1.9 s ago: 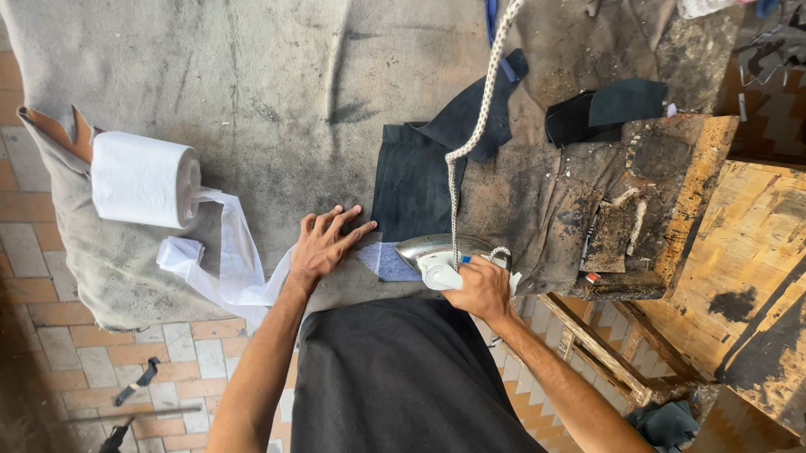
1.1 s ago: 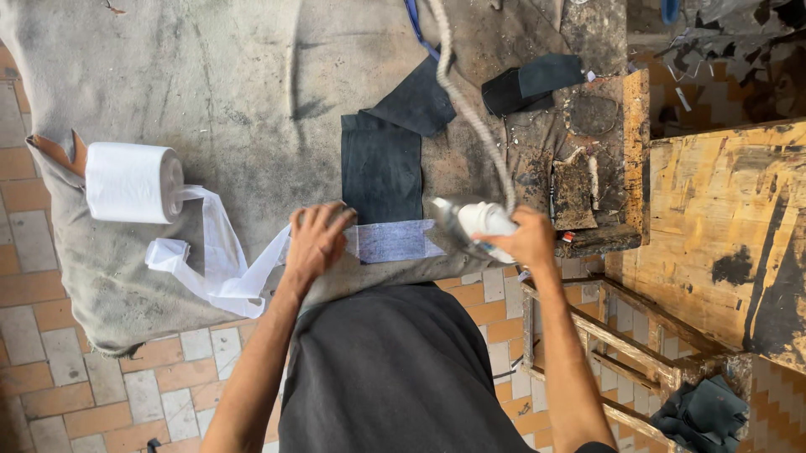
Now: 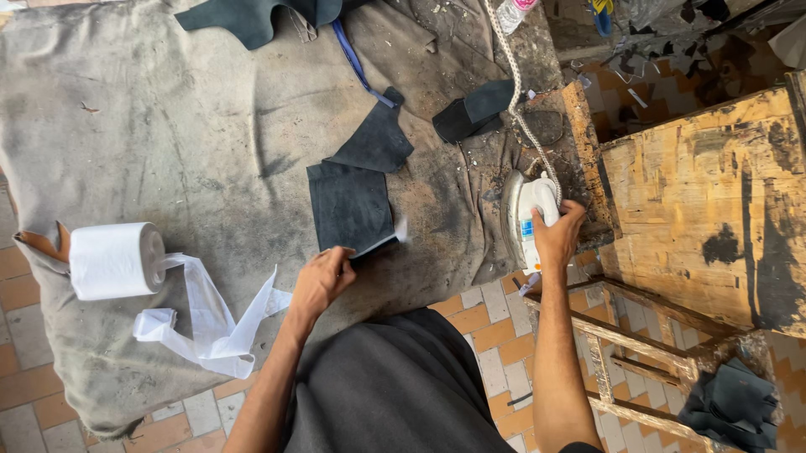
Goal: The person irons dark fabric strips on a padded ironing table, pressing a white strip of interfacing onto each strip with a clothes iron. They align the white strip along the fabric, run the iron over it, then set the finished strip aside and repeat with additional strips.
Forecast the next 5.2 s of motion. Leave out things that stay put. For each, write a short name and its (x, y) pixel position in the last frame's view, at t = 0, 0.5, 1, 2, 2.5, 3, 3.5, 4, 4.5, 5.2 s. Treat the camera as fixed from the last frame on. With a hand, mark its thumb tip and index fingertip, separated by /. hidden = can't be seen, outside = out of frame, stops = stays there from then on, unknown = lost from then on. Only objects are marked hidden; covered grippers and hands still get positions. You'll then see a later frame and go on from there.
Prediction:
dark fabric strip with white end: (356, 189) (366, 191) (449, 173) (405, 98) stops
long dark fabric strip: (264, 15) (264, 15) (264, 15) outside (301, 87) (346, 207) (325, 166) (317, 169) stops
white interfacing strip from roll: (237, 327) (237, 327) (237, 327) (237, 327) (237, 327) (237, 327) (237, 327) (237, 327) (221, 304) (313, 299)
left hand: (349, 268)/(348, 255) (379, 278)/(377, 265) (308, 266)/(314, 267) (270, 23)/outside (280, 99)/(303, 66) (232, 107)/(259, 108) (280, 192)/(314, 159) (306, 228)/(317, 199) (273, 315)/(252, 291) (275, 314)/(271, 278)
right hand: (530, 210)/(566, 201) (399, 272)/(407, 217) (506, 121)/(512, 112) (383, 252)/(397, 203) (352, 203)/(379, 140) (394, 256)/(396, 234) (369, 297)/(365, 268) (363, 318)/(352, 285) (347, 303)/(340, 289) (366, 278)/(353, 259)

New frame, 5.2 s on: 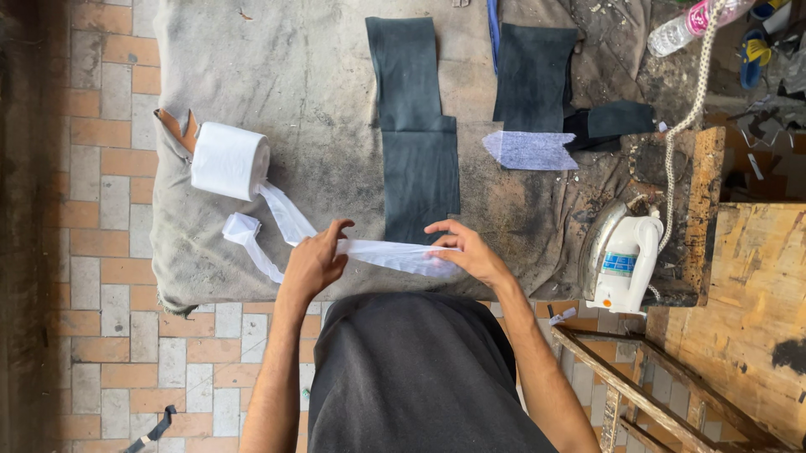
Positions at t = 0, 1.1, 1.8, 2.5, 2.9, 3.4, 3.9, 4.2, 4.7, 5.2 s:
white clothes iron: (621, 260) (621, 260) (621, 260) (621, 260) (621, 260) (621, 260) (627, 255) (631, 256) (560, 261) (440, 249)
white interfacing strip from roll: (384, 255) (402, 270) (407, 255) (411, 242) (410, 239) (409, 241) (406, 243) (405, 244) (406, 243) (376, 241)
left hand: (342, 256)/(350, 224) (384, 255)/(374, 251) (369, 256)/(366, 244) (366, 246)/(373, 242) (360, 251)/(370, 242) stops
right hand: (434, 254)/(427, 232) (436, 263)/(431, 256) (443, 252)/(450, 230) (448, 242)/(452, 231) (445, 248)/(460, 221) (445, 247)/(462, 224) (594, 238)/(641, 220) (635, 238)/(685, 238) (556, 252)/(571, 250) (432, 267)/(446, 255)

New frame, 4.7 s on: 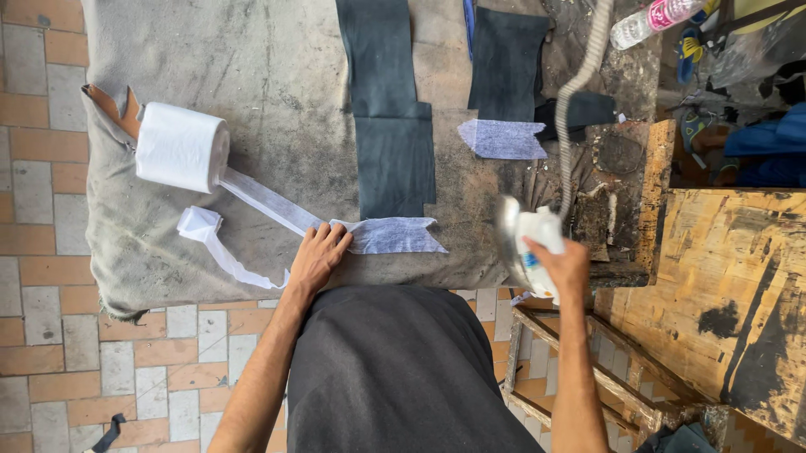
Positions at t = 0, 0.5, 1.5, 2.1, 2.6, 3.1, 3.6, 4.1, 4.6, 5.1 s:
white clothes iron: (531, 249) (417, 240) (420, 240) (421, 239) (434, 236) (398, 234) stops
white interfacing strip from roll: (382, 235) (352, 234) (339, 239) (338, 240) (345, 236) (324, 236) (271, 213) (257, 169) (237, 148) (237, 148)
left hand: (336, 249)/(347, 234) (332, 249)/(342, 233) (306, 256)/(310, 246) (308, 259)/(311, 247) (306, 245)/(308, 235) (307, 246)/(308, 236) (342, 265)/(349, 259) (250, 240)/(269, 199) (349, 202)/(369, 183) (335, 187)/(369, 170)
right hand: (526, 239)/(540, 237) (408, 259)/(421, 246) (406, 260)/(422, 248) (407, 261)/(422, 248) (430, 251)/(440, 232) (389, 254)/(406, 238) (384, 256)/(394, 242) (379, 260)/(400, 251) (380, 257)/(399, 247) (376, 254)/(404, 242)

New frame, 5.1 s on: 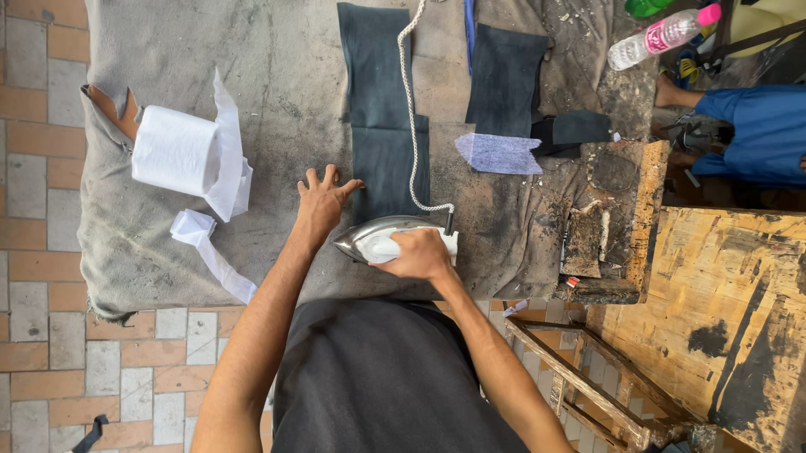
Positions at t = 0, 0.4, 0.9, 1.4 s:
white clothes iron: (395, 244) (433, 249) stops
left hand: (332, 195)/(366, 179) (339, 218)/(347, 186) (346, 239)/(343, 205) (343, 241)/(341, 208)
right hand: (369, 263)/(398, 252) (411, 260)/(430, 247) (414, 260)/(437, 250) (411, 260)/(436, 253)

